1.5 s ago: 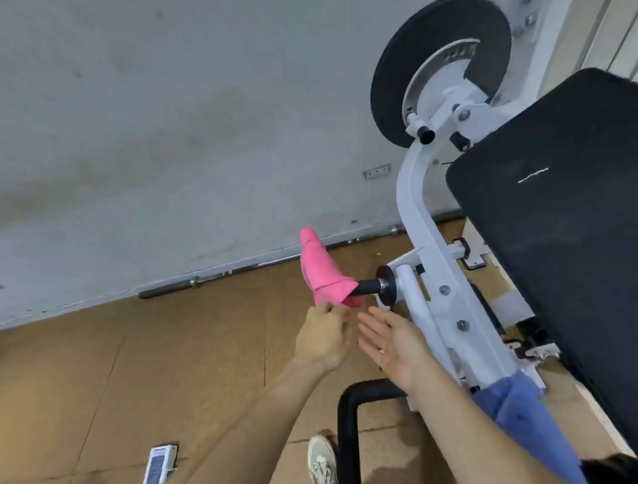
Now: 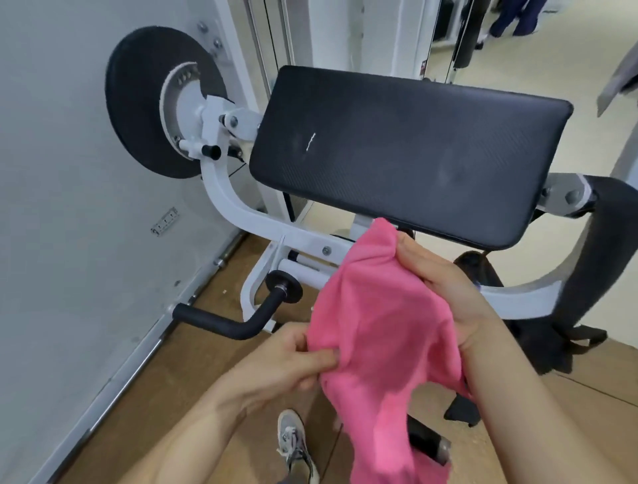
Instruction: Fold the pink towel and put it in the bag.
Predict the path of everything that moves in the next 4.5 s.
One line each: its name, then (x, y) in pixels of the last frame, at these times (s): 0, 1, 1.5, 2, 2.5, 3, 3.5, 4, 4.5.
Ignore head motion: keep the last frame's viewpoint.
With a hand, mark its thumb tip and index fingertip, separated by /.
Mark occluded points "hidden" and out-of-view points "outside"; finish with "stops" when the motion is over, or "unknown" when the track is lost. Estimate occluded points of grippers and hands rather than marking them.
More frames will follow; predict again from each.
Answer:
pink towel: (387, 339) (446, 230) (434, 185) (410, 162) (381, 153) (392, 135) (411, 128) (404, 129) (396, 153)
left hand: (349, 356)/(335, 371) (445, 203)/(452, 191) (366, 156)/(345, 181) (285, 135)/(293, 127) (272, 82)/(278, 73) (387, 88)/(393, 82) (399, 85)/(398, 83) (397, 98)/(393, 89) (291, 70)/(284, 63)
right hand: (399, 244)/(386, 240) (463, 207)/(451, 206) (474, 125)/(476, 134) (451, 122)/(461, 130) (441, 101)/(460, 109) (445, 92)/(460, 106) (514, 95)/(529, 102) (515, 89)/(517, 62) (398, 97)/(395, 82)

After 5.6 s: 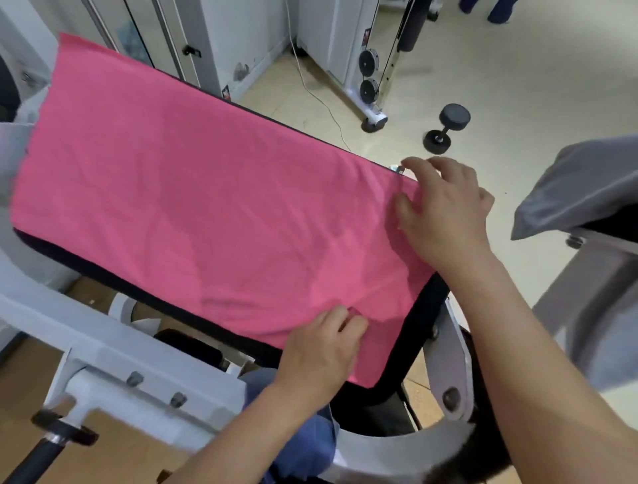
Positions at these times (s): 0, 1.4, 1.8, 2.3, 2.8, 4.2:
pink towel: (229, 210) (251, 227) (158, 204) (138, 193) (137, 191) (98, 233)
left hand: (352, 339)/(352, 332) (342, 360)/(333, 351) (84, 262)/(115, 259) (9, 210)/(16, 210) (16, 206)/(11, 204) outside
right hand: (405, 194)/(406, 163) (376, 177)/(382, 177) (201, 95)/(209, 119) (61, 14)/(89, 36) (62, 22)/(85, 26) (180, 170)/(205, 165)

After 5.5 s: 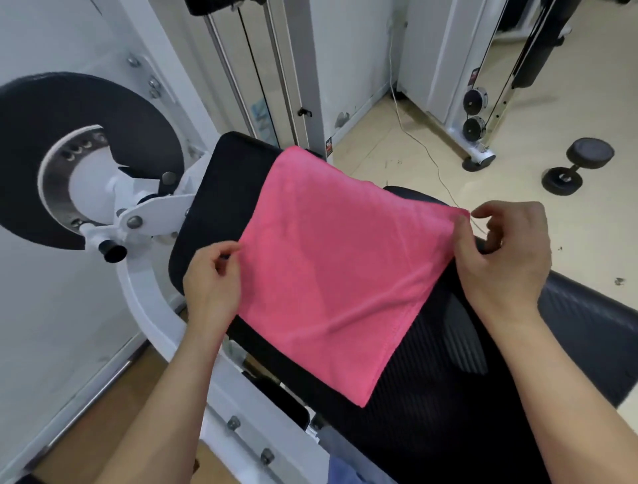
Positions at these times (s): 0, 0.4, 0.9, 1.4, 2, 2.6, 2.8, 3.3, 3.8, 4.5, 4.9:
pink towel: (339, 269) (337, 267) (332, 266) (328, 277) (326, 275) (303, 291) (309, 276) (324, 267) (325, 266) (313, 291) (324, 282)
left hand: (234, 252)/(241, 242) (219, 277)/(223, 272) (215, 275)/(220, 279) (210, 284)/(209, 278) (214, 321)/(231, 293) (193, 283)/(200, 274) (219, 217)/(223, 215) (249, 196)/(247, 201) (262, 219)/(237, 212) (275, 364)/(275, 377) (273, 324)/(258, 307)
right hand: (467, 215)/(477, 213) (378, 381)/(376, 394) (355, 405)/(350, 415) (360, 413)/(372, 418) (366, 429)/(354, 419) (376, 363)/(365, 378) (406, 276)/(393, 280) (432, 251)/(426, 249) (402, 265)/(422, 243) (332, 175)/(334, 164) (334, 177)/(354, 175)

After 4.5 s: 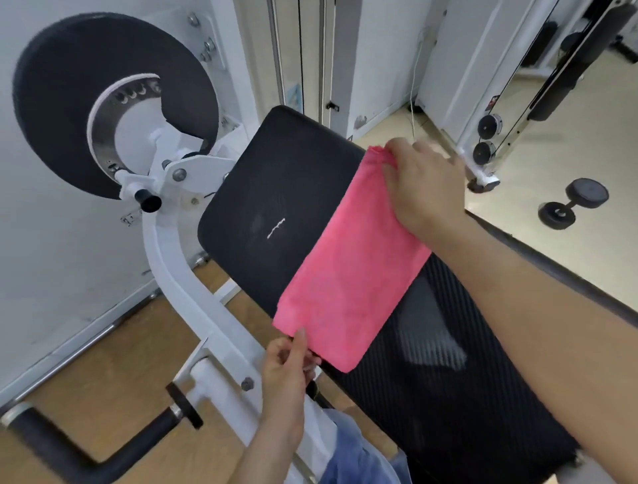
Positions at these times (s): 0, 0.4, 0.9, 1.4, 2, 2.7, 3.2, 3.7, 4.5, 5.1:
pink towel: (354, 264) (360, 260) (362, 256) (373, 253) (374, 241) (357, 253) (335, 256) (306, 268) (335, 241) (348, 251)
left hand: (304, 329)/(301, 343) (304, 293)/(289, 276) (305, 285)/(294, 271) (305, 284)/(301, 270) (301, 271)/(298, 272) (284, 279)/(278, 286) (270, 299)/(268, 292) (252, 286)/(235, 245) (370, 271)/(358, 209) (320, 234)/(315, 195)
right hand: (392, 157)/(392, 149) (389, 162)/(404, 164) (367, 185)/(339, 174) (345, 218)/(334, 228) (381, 168)/(387, 167) (363, 192)/(355, 177) (317, 254)/(302, 221) (313, 253)/(293, 223) (370, 238)/(356, 205) (386, 249)/(380, 232)

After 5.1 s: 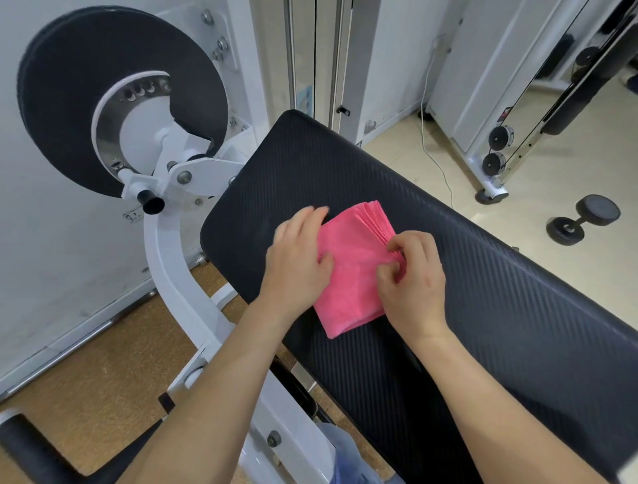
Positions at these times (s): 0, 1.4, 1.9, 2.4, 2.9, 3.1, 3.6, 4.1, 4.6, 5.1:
pink towel: (356, 267) (342, 277) (336, 309) (331, 303) (329, 305) (319, 331) outside outside outside hidden
left hand: (327, 248)/(323, 206) (314, 333)/(337, 298) (327, 348)/(333, 321) (316, 302)/(304, 297) (322, 305)/(298, 305) (313, 306)/(292, 312) (379, 447)/(397, 462) outside outside unknown
right hand: (396, 267)/(390, 249) (383, 310)/(367, 299) (373, 349)/(364, 328) (355, 293)/(374, 305) (353, 292)/(344, 263) (346, 328)/(346, 303) outside outside outside unknown

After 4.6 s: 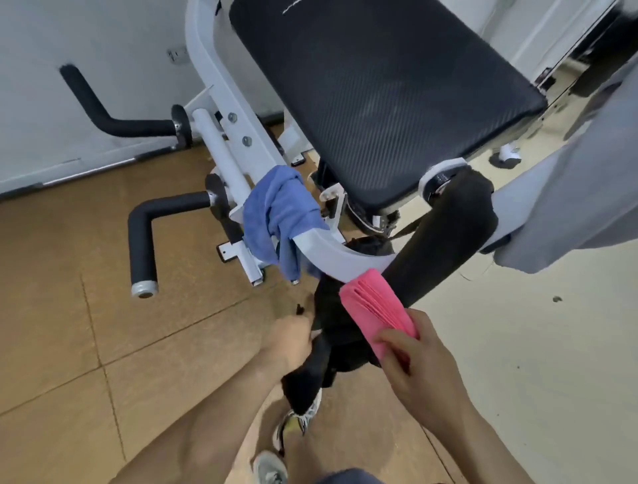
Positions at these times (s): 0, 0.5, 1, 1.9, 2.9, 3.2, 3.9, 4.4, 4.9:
pink towel: (379, 314) outside (409, 467) (585, 339) hidden hidden (393, 58) (354, 32) (362, 54)
black canvas backpack: (337, 334) outside outside hidden (386, 206) (378, 168) (312, 178) (324, 150) (308, 177)
left hand: (314, 326)/(305, 327) (219, 422)/(209, 454) outside/(264, 402) unknown
right hand: (379, 351)/(369, 343) outside outside outside/(514, 446) unknown

